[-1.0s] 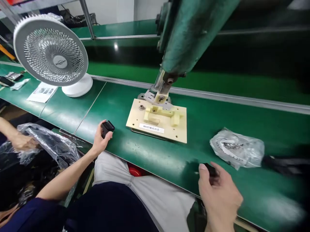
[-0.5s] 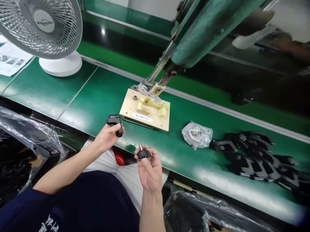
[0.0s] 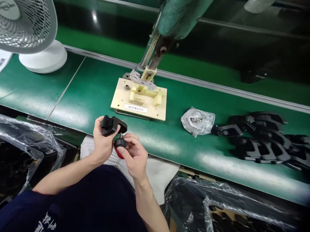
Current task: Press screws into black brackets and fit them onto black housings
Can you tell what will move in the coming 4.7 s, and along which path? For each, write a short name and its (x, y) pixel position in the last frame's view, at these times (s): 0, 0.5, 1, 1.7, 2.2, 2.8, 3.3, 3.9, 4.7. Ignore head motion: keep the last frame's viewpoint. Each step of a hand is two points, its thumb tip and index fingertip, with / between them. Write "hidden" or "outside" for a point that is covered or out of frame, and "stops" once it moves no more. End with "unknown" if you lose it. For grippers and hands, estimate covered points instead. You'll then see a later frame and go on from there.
black plastic housing: (113, 125) (118, 132) (141, 132) (141, 92) (152, 97) stops
small black bracket with metal stem: (120, 142) (125, 142) hidden hidden (142, 97) stops
small metal screw: hidden hidden hidden hidden hidden hidden (218, 127) (227, 125) (178, 134)
left hand: (123, 124)/(108, 119) (125, 134)/(116, 122) (134, 145)/(130, 127) (131, 152)/(138, 145) (116, 135)/(121, 130) (127, 131)/(129, 127) (127, 130)/(129, 128) (126, 129)/(128, 127) (143, 136)/(147, 138)
right hand: (118, 147)/(123, 140) (127, 145)/(129, 145) (156, 133)/(141, 125) (143, 99)/(142, 87) (186, 113)/(183, 105) (199, 124)/(194, 123) (223, 125)/(217, 126) (223, 125)/(216, 125) (181, 135)/(181, 136)

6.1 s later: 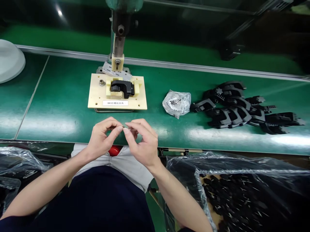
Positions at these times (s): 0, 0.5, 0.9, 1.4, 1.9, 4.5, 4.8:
small metal screw: (124, 128) (122, 134) (124, 143) (119, 131) (114, 72) hidden hidden
left hand: (122, 126)/(122, 131) (121, 134)/(123, 132) (120, 143)/(125, 140) (117, 128)/(117, 133) (116, 68)/(116, 61) (111, 80)/(113, 72) (83, 94)/(84, 85)
right hand: (125, 128)/(122, 129) (127, 136)/(123, 137) (128, 144)/(125, 143) (122, 129)/(120, 133) (117, 71)/(114, 74) unknown

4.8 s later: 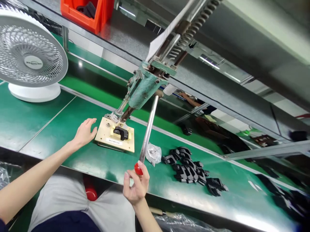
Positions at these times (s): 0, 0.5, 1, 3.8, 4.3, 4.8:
left hand: (95, 127)/(97, 121) (82, 139)/(85, 139) (81, 138)/(83, 139) unknown
right hand: (127, 172)/(126, 169) (123, 142)/(123, 137) (124, 137)/(123, 127) unknown

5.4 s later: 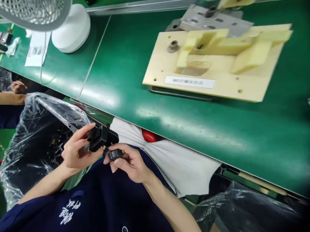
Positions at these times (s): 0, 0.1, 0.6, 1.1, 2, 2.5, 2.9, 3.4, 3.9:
black plastic housing: (102, 137) (106, 137) (217, 142) (209, 52) (223, 55) stops
small black bracket with metal stem: (115, 155) (122, 152) hidden hidden (208, 55) stops
small metal screw: hidden hidden hidden hidden hidden hidden (275, 137) (199, 124) hidden
left hand: (100, 139)/(88, 145) (105, 142)/(91, 147) (141, 168)/(147, 172) (139, 164)/(147, 162) (156, 95)/(175, 82) (156, 96)/(169, 87) (198, 123)/(212, 119) (200, 121)/(193, 126) (198, 106)/(195, 112)
right hand: (115, 161)/(109, 149) (121, 157)/(117, 141) (245, 139)/(219, 113) (196, 62)/(208, 32) outside unknown

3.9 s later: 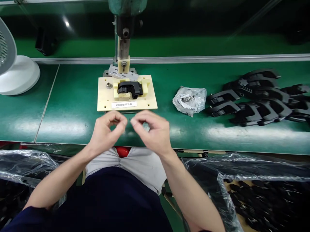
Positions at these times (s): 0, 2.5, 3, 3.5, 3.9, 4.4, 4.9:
black plastic housing: (131, 88) (131, 88) (131, 88) (131, 88) (128, 87) (113, 137) (141, 133)
left hand: (125, 119)/(125, 123) (121, 77)/(123, 76) (117, 84)/(116, 74) (82, 121)/(81, 114) (83, 121)/(84, 115) (111, 137)/(114, 128) (121, 155)/(133, 148)

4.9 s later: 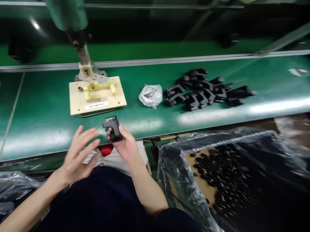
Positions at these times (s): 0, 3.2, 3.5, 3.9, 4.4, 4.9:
black plastic housing: hidden hidden outside (69, 174) (88, 168) (90, 172)
small black bracket with metal stem: hidden hidden (101, 173) (90, 187) (102, 176) hidden

